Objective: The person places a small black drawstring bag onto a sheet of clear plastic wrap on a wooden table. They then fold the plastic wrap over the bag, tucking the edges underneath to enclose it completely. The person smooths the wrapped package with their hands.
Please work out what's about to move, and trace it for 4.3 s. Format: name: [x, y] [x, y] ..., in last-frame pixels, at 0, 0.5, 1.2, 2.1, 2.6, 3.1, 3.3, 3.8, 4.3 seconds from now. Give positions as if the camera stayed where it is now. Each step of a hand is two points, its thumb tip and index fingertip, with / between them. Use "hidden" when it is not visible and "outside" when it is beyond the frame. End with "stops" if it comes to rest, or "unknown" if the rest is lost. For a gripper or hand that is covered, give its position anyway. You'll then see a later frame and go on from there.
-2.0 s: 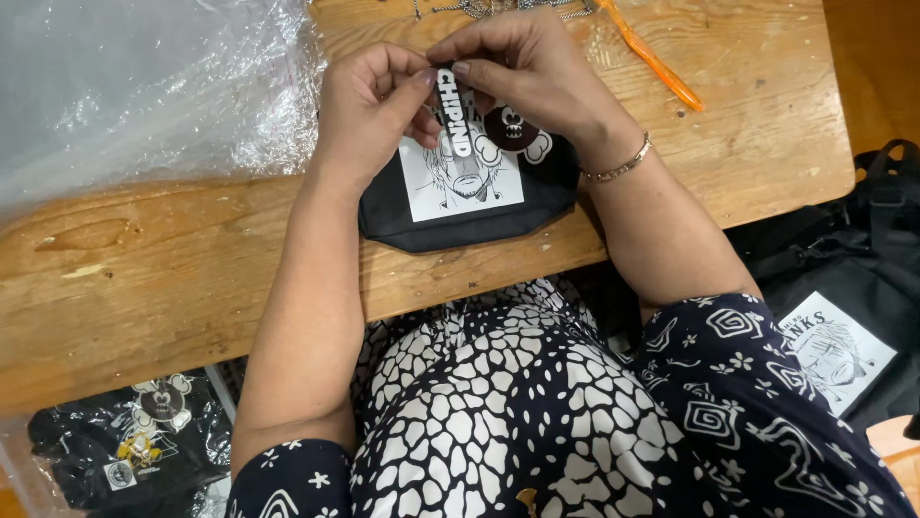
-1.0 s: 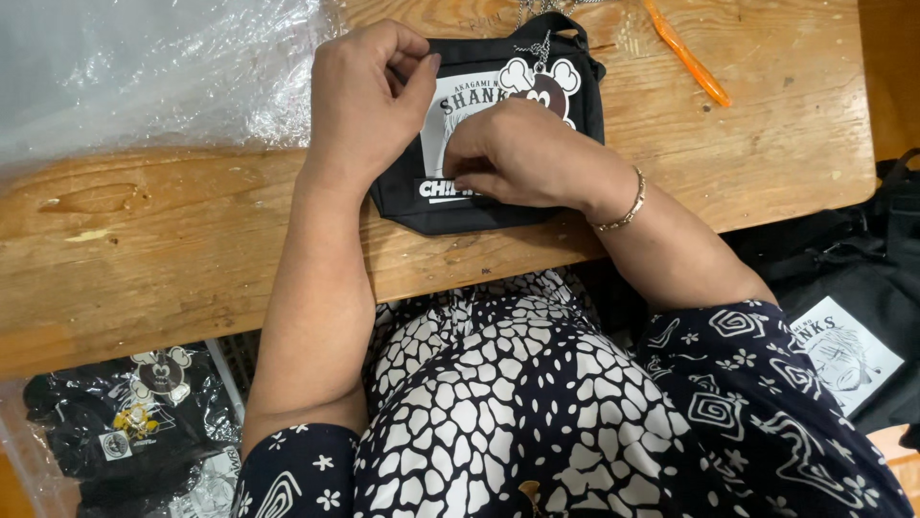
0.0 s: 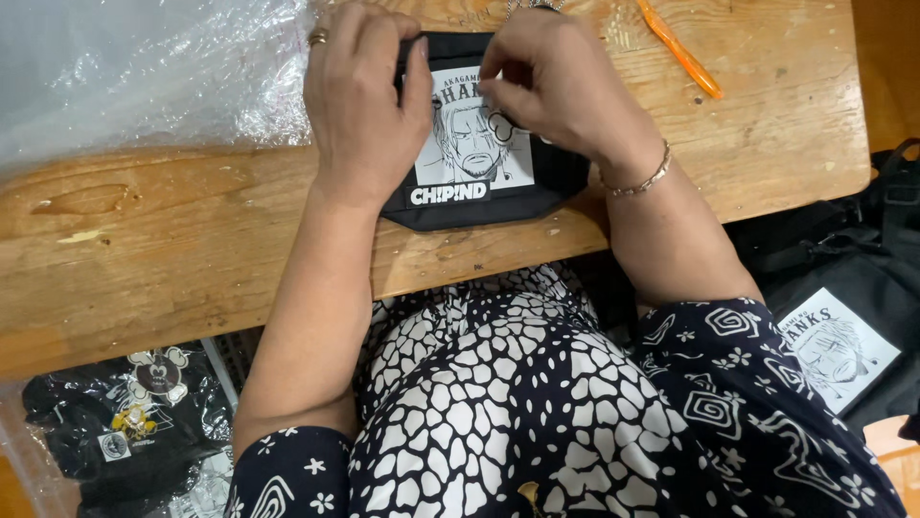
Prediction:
black pouch with Shanks print and skull tag: [482, 129] [472, 134] [478, 133] [490, 131] [497, 146] [500, 126] stops
CHIPIND logo sticker: [448, 193] [452, 193] [455, 194] [452, 190] [435, 185] [438, 147] stops
clear plastic bag: [165, 72] [165, 72] [165, 72] [165, 72] [165, 72] [165, 72] [144, 67] [134, 73] [123, 73]
left hand: [417, 42]/[412, 39] [449, 174]/[386, 72] [434, 159]/[397, 81] [388, 127]/[363, 72] [385, 75]/[416, 29] [246, 2]/outside [237, 11]/[241, 15] outside outside
right hand: [486, 86]/[492, 84] [471, 197]/[505, 142] [479, 197]/[502, 140] [469, 68]/[471, 21] [486, 62]/[511, 48] [530, 45]/[557, 43] [529, 46]/[557, 45] [520, 46]/[546, 35] [518, 49]/[547, 38]

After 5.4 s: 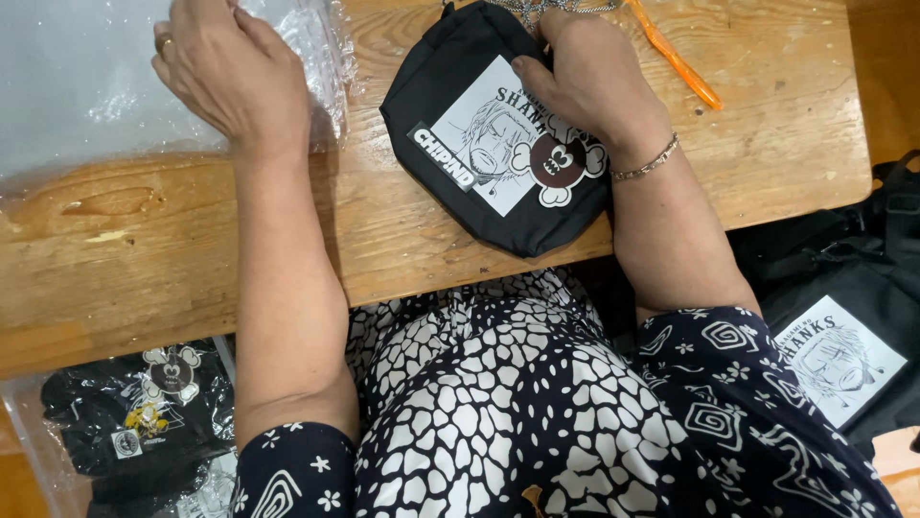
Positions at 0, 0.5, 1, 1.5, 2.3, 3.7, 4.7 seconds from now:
clear plastic bag: [161, 79] [173, 75] [170, 81] [166, 85] [153, 102] [160, 114] [217, 88]
left hand: [239, 17]/outside [293, 13]/[301, 11] [364, 33]/[297, 16] [369, 41]/[325, 45] [313, 48]/[315, 62] [325, 23]/[313, 60] [6, 9]/[53, 21]
right hand: [519, 63]/[545, 52] [518, 62]/[547, 56] [518, 63]/[546, 56] [526, 63]/[556, 57] [509, 75]/[515, 55] [473, 74]/[471, 24] [389, 34]/[396, 45]

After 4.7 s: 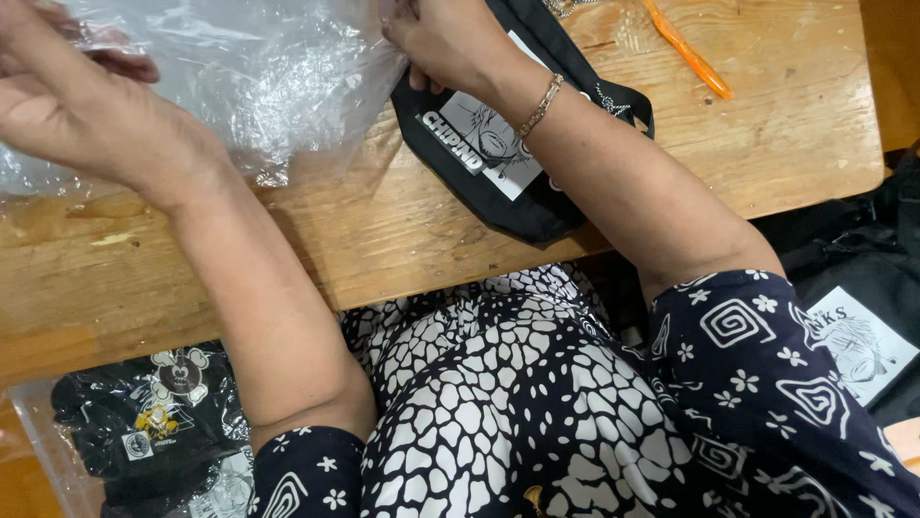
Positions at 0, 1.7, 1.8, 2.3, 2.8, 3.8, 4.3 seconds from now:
black pouch with Shanks print and skull tag: [515, 129] [513, 113] [512, 114] [519, 111] [617, 98] [511, 113] [505, 97]
CHIPIND logo sticker: [453, 141] [450, 138] [449, 136] [447, 129] [528, 89] [426, 88] [436, 66]
clear plastic bag: [230, 86] [248, 105] [246, 110] [238, 112] [242, 125] [254, 155] [275, 122]
left hand: [11, 7]/[58, 19] [288, 6]/[301, 44] [293, 12]/[304, 47] [298, 25]/[314, 43] [384, 53]/[391, 56] [516, 101]/[505, 105] [472, 151]/[459, 147]
right hand: [395, 27]/[402, 38] [524, 105]/[565, 46] [527, 112]/[567, 44] [538, 88]/[544, 71] [669, 39]/[679, 20] [544, 74]/[540, 21] [551, 61]/[548, 31]

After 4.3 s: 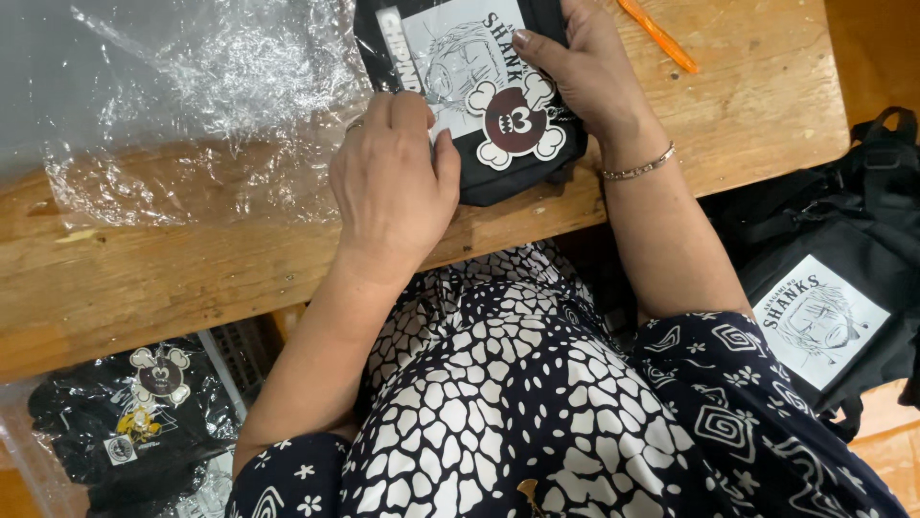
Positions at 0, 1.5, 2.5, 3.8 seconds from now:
black pouch with Shanks print and skull tag: [469, 79] [473, 77] [480, 83] [502, 90]
CHIPIND logo sticker: [398, 50] [407, 51] [411, 63] [432, 80]
clear plastic bag: [230, 108] [213, 90] [218, 85] [236, 91]
left hand: [435, 132]/[421, 129] [419, 107]/[394, 111] [369, 151]/[366, 89] [352, 156]/[357, 142]
right hand: [511, 40]/[506, 10] [516, 41]/[511, 4] [517, 47]/[510, 20] [541, 51]/[529, 25]

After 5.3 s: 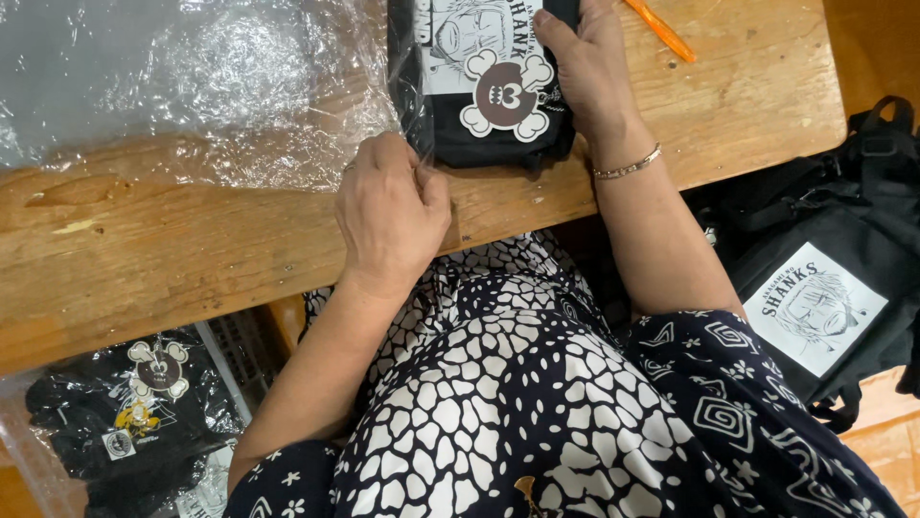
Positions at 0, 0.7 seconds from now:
black pouch with Shanks print and skull tag: [482, 50] [463, 46]
left hand: [415, 175]/[408, 173] [433, 180]/[433, 180]
right hand: [535, 16]/[532, 5] [514, 18]/outside

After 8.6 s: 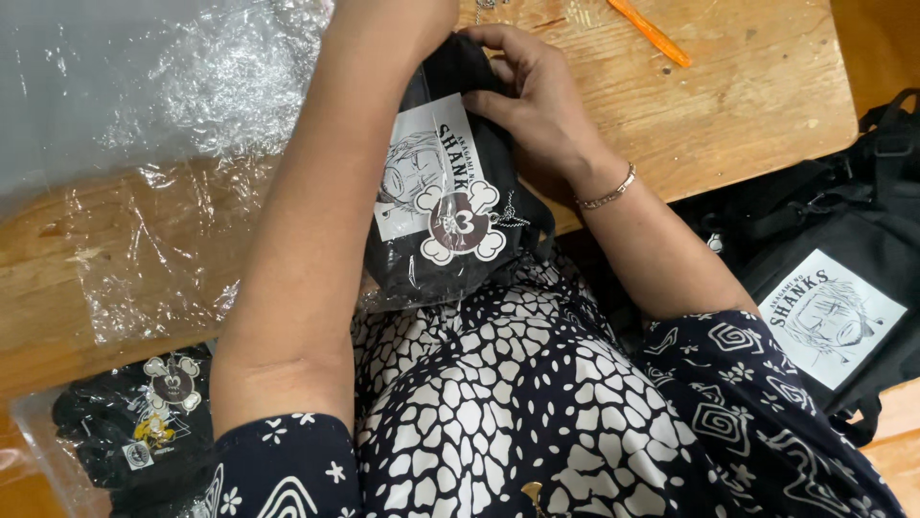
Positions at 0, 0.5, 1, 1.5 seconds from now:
black pouch with Shanks print and skull tag: [446, 173] [447, 173] [451, 134] [438, 123]
clear plastic bag: hidden [246, 190] [250, 134] [262, 128]
right hand: [463, 104]/[455, 39] [466, 103]/[454, 45] [479, 76]/[486, 22] [488, 67]/[501, 18]

